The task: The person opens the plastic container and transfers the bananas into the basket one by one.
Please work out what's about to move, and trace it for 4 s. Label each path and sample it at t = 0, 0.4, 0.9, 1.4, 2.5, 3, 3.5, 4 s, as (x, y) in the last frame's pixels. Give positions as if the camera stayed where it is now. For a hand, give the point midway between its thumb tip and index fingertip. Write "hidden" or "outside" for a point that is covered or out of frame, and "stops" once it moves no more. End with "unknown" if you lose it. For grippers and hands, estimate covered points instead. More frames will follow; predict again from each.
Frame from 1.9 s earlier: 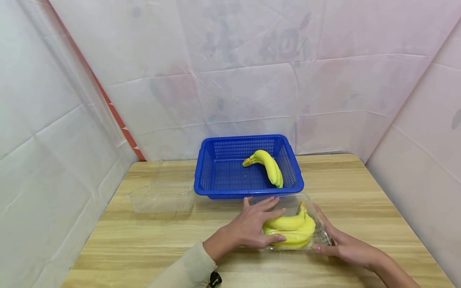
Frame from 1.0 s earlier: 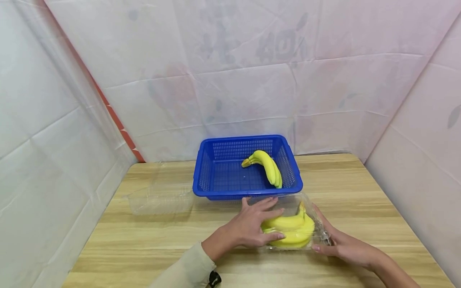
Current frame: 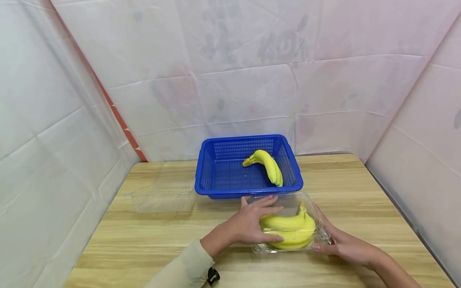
left hand: (289, 225) (290, 225) (288, 220) (289, 211) (282, 185) (278, 175) (276, 192) (268, 182)
right hand: (321, 223) (321, 223) (322, 225) (323, 226) (326, 233) stops

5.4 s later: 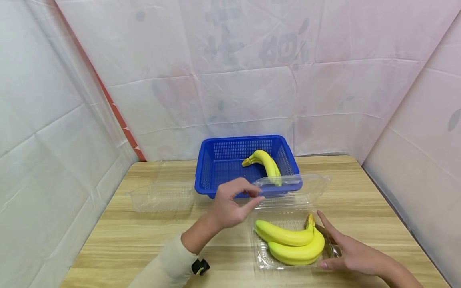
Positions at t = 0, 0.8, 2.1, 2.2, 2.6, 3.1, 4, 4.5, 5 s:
left hand: (267, 199) (298, 245) (300, 252) (300, 252) (300, 252) (300, 250) (300, 242) (294, 243) (287, 243)

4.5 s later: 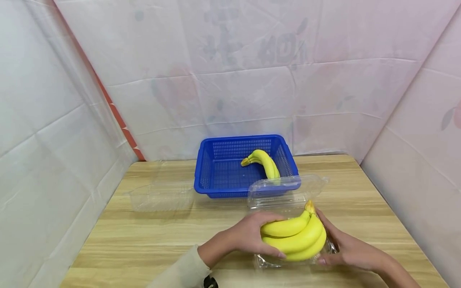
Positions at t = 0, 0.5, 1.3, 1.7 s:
bunch of yellow bananas: (292, 235) (292, 234) (266, 207) (255, 193)
left hand: (293, 243) (285, 242) (258, 216) (248, 201)

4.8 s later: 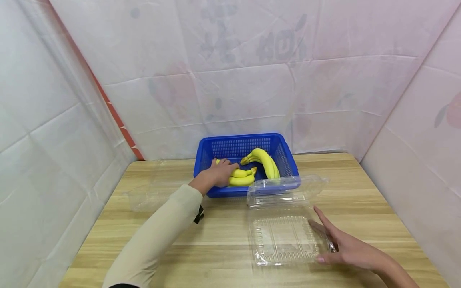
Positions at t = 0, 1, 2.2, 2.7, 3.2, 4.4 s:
clear plastic clamshell container: (289, 223) (289, 224) (291, 223) (313, 222) (340, 219) (341, 210)
left hand: (238, 175) (242, 188) (257, 209) (281, 202) (309, 198) (313, 197)
right hand: (323, 233) (324, 232) (326, 232) (350, 230) (378, 225) (383, 220)

